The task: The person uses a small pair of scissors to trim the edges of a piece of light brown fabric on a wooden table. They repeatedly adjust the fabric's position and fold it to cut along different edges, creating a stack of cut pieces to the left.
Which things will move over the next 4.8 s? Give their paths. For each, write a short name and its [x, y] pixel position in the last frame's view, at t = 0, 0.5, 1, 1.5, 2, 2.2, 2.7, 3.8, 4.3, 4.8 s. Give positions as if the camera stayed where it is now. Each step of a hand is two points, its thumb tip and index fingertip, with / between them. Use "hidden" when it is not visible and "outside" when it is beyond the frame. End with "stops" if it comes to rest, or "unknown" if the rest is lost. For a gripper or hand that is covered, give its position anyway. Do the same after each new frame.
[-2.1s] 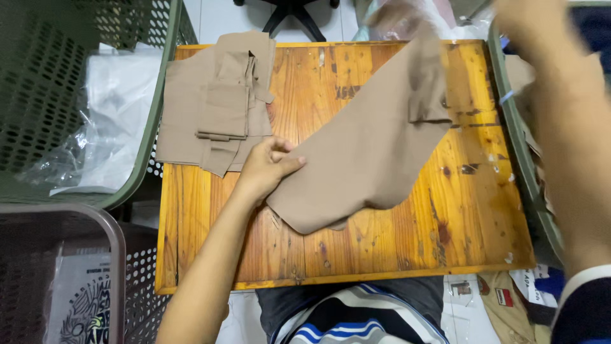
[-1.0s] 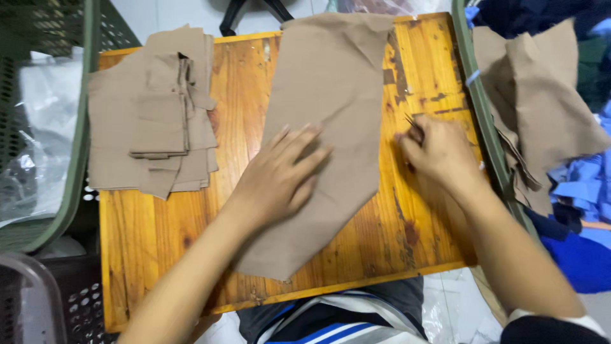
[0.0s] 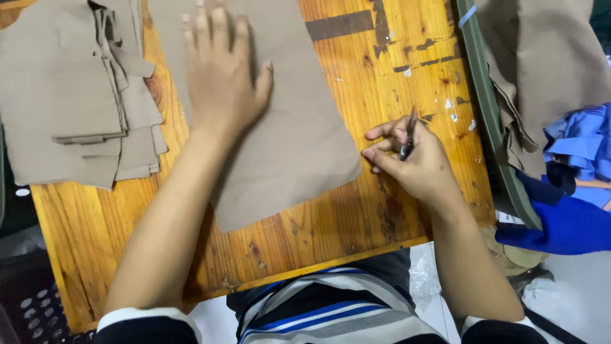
light brown fabric panel: [263, 94] [258, 93] [258, 96] [267, 104] [285, 103] stops
small black scissors (thread snips): [409, 137] [393, 194] [383, 168] [393, 165] [411, 185] [397, 200] [387, 202] stops
left hand: [269, 65]/[240, 16] [355, 165]/[348, 170] [361, 178]/[354, 183] [384, 223]/[392, 216] [379, 157]/[378, 164] [388, 160]/[382, 165] [388, 172]/[382, 170] [389, 166]/[386, 184] stops
right hand: [370, 151]/[402, 143] [389, 189]/[374, 195] [370, 175]/[363, 171] [380, 173]/[377, 175] [408, 186]/[394, 184] [402, 196]/[382, 200] [394, 192]/[375, 195] [395, 190]/[375, 207] stops

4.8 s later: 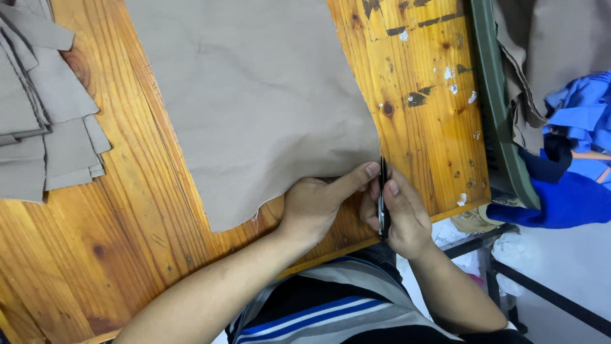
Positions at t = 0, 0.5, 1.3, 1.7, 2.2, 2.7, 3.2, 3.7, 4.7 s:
left hand: [383, 162]/[375, 178] [384, 163]/[374, 180] [394, 164]/[379, 184] [393, 166]/[379, 183] [399, 164]/[381, 184] [396, 168]/[381, 184] [366, 151]/[348, 131] [382, 161]/[372, 152] [385, 162]/[373, 156]
right hand: [393, 183]/[370, 200] [391, 179]/[369, 198] [392, 175]/[371, 195] [392, 175]/[372, 196] [391, 178]/[372, 198] [391, 177]/[371, 198] [390, 184]/[368, 205] [396, 186]/[375, 205] [398, 177]/[363, 181]

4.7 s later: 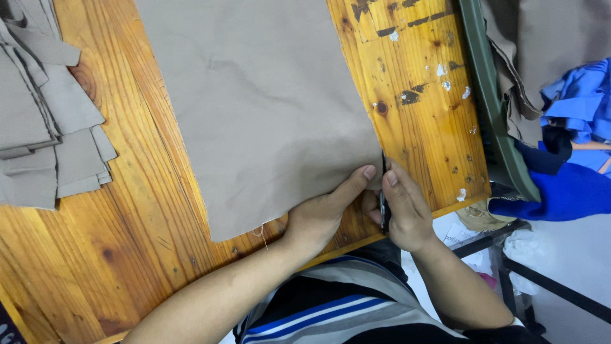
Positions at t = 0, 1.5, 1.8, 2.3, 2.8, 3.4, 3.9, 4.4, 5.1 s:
right hand: [392, 173]/[359, 179] [386, 162]/[366, 174] [389, 163]/[362, 170] [391, 167]/[365, 178] [391, 166]/[361, 167] [390, 169]/[364, 172] [389, 169]/[363, 176] [387, 159]/[362, 168] [389, 161]/[368, 171]

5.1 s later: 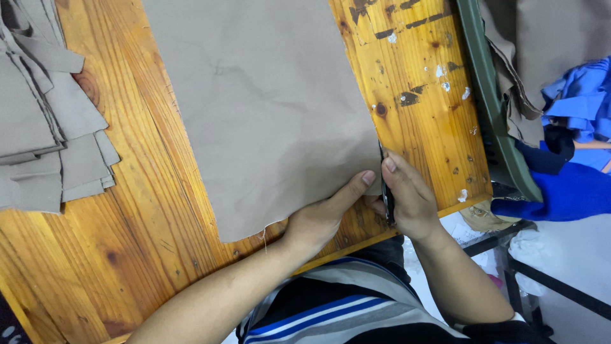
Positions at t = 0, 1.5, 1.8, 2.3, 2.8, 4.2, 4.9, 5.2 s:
light brown fabric panel: [260, 97] [262, 96] [263, 96] [264, 95] [263, 96] [264, 93] [270, 88] [278, 91]
small black scissors (thread snips): [386, 183] [386, 178] [385, 178] [388, 177] [388, 176] [390, 174] [398, 167] [405, 170]
left hand: [378, 167]/[374, 158] [382, 176]/[378, 166] [380, 173]/[376, 163] [385, 173]/[375, 159] [381, 171]/[374, 159] [379, 169]/[372, 164] [399, 171]/[390, 112] [377, 158]/[356, 135]
right hand: [388, 162]/[367, 173] [390, 154]/[360, 162] [389, 153]/[361, 167] [391, 153]/[364, 159] [391, 155]/[363, 157] [393, 154]/[370, 160] [384, 175]/[388, 182] [393, 184]/[396, 189]

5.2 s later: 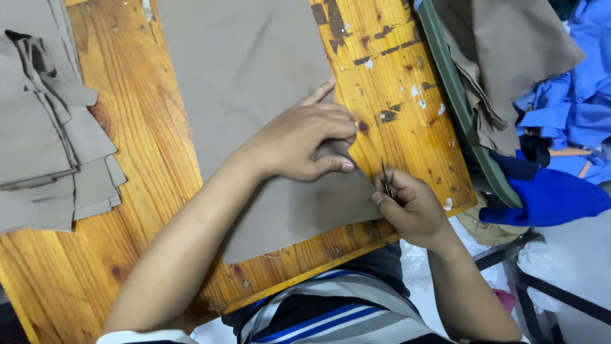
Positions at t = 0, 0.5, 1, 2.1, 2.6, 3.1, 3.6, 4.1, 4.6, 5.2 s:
light brown fabric panel: [265, 115] [255, 127] stops
small black scissors (thread snips): [387, 182] [371, 144] [356, 151] [352, 158] [350, 158] [350, 156] [348, 154] [353, 152] [349, 152] [356, 148]
left hand: [355, 170]/[335, 150] [330, 163]/[336, 153] [330, 154]/[333, 146] [332, 162]/[330, 151] [331, 163]/[330, 154] [331, 160]/[330, 149] [336, 159]/[330, 148] [327, 152]/[328, 146] stops
right hand: [377, 195]/[380, 200] [382, 147]/[356, 135] [358, 153]/[350, 143] [352, 154]/[341, 153] [351, 154]/[339, 152] [350, 152]/[338, 151] [351, 149]/[338, 149] [358, 151]/[346, 144] [352, 150]/[338, 147] [365, 146]/[351, 144]

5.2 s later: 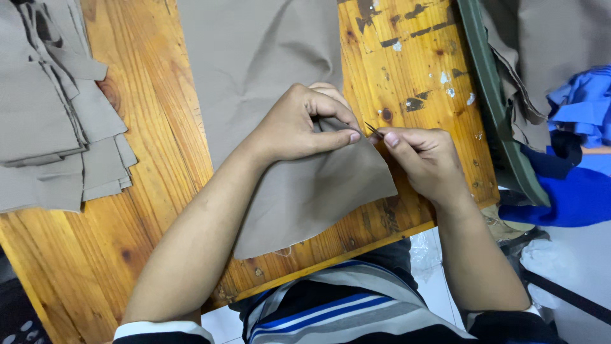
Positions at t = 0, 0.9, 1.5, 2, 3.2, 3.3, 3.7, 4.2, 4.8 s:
small black scissors (thread snips): [382, 137] [373, 141] [385, 135] [399, 137] [383, 134] [383, 133] [380, 135] stops
left hand: [353, 139]/[355, 132] [352, 143]/[357, 134] [355, 144]/[362, 113] [356, 134]/[351, 125] [358, 129]/[361, 124] stops
right hand: [392, 135]/[376, 132] [375, 138]/[362, 134] [356, 141]/[358, 135] [370, 144]/[372, 139] [382, 132]/[375, 120] [382, 134]/[375, 122] [377, 136]/[370, 122] stops

